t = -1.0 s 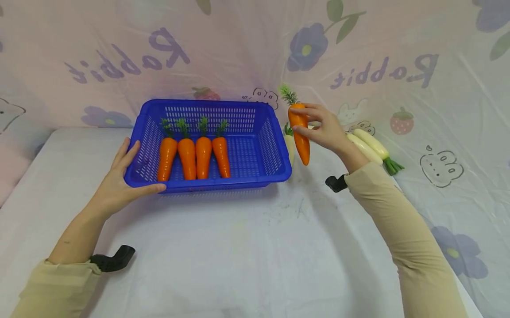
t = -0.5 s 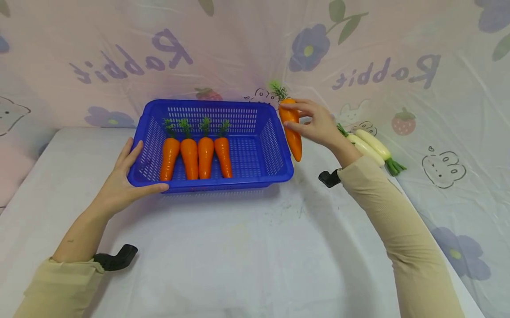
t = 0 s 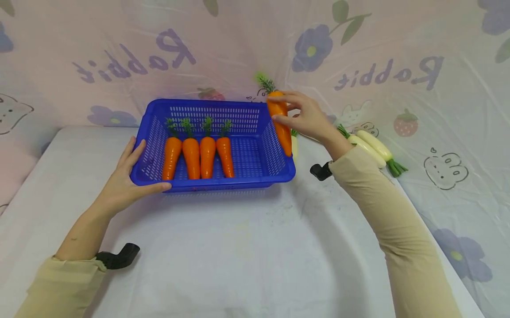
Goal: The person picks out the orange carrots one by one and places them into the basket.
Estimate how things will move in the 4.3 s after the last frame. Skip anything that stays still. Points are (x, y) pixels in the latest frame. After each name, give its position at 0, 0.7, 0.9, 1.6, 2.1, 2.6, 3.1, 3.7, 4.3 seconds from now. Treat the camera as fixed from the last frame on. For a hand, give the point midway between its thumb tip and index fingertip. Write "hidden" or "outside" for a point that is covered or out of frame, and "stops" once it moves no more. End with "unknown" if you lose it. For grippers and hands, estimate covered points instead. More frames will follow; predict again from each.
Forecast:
orange toy carrot: (280, 121) (264, 116) (259, 116) (246, 125) (245, 138) (246, 146) (248, 154) (242, 157) (244, 155)
right hand: (273, 107) (255, 101) (251, 101) (238, 112) (237, 124) (237, 134) (240, 142) (239, 150) (241, 132)

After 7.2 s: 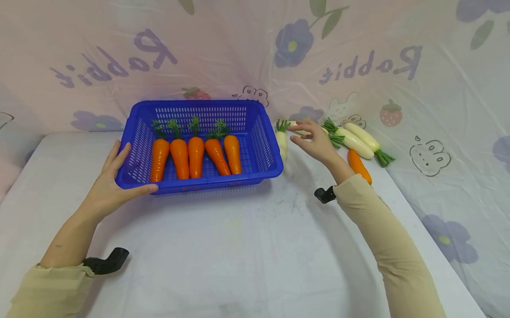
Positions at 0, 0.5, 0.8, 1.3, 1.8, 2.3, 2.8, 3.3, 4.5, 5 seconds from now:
orange toy carrot: (359, 168) (359, 168) (359, 168) (359, 168) (359, 168) (359, 168) (357, 169) (354, 168) (345, 159) (327, 157)
right hand: (293, 132) (302, 141) (308, 145) (320, 151) (335, 156) (348, 161) (353, 168) (351, 176) (344, 162) (330, 160)

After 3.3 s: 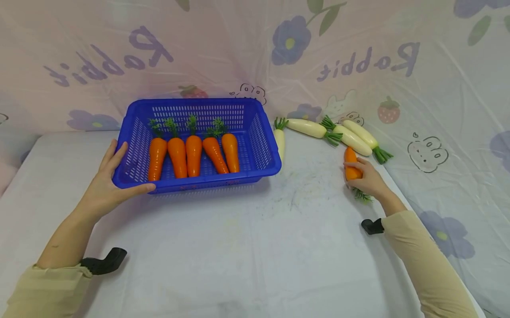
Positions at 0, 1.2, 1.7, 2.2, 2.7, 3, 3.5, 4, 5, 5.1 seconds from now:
orange toy carrot: (352, 165) (343, 156) (326, 155) (320, 151) (319, 144) (318, 135) (309, 132) (293, 135) (259, 118) (256, 117)
right hand: (350, 173) (342, 159) (329, 157) (334, 144) (345, 127) (353, 113) (336, 93) (287, 107) (249, 102) (245, 99)

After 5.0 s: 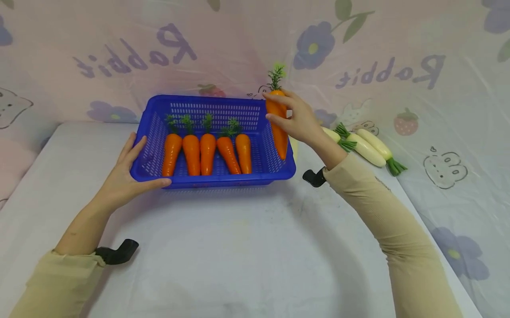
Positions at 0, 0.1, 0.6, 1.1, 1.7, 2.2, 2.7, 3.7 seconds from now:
orange toy carrot: (278, 122) (275, 120) (265, 117) (260, 125) (259, 136) (255, 145) (256, 150) (260, 151)
right hand: (268, 105) (264, 101) (257, 100) (251, 111) (252, 123) (253, 131) (253, 136) (277, 121)

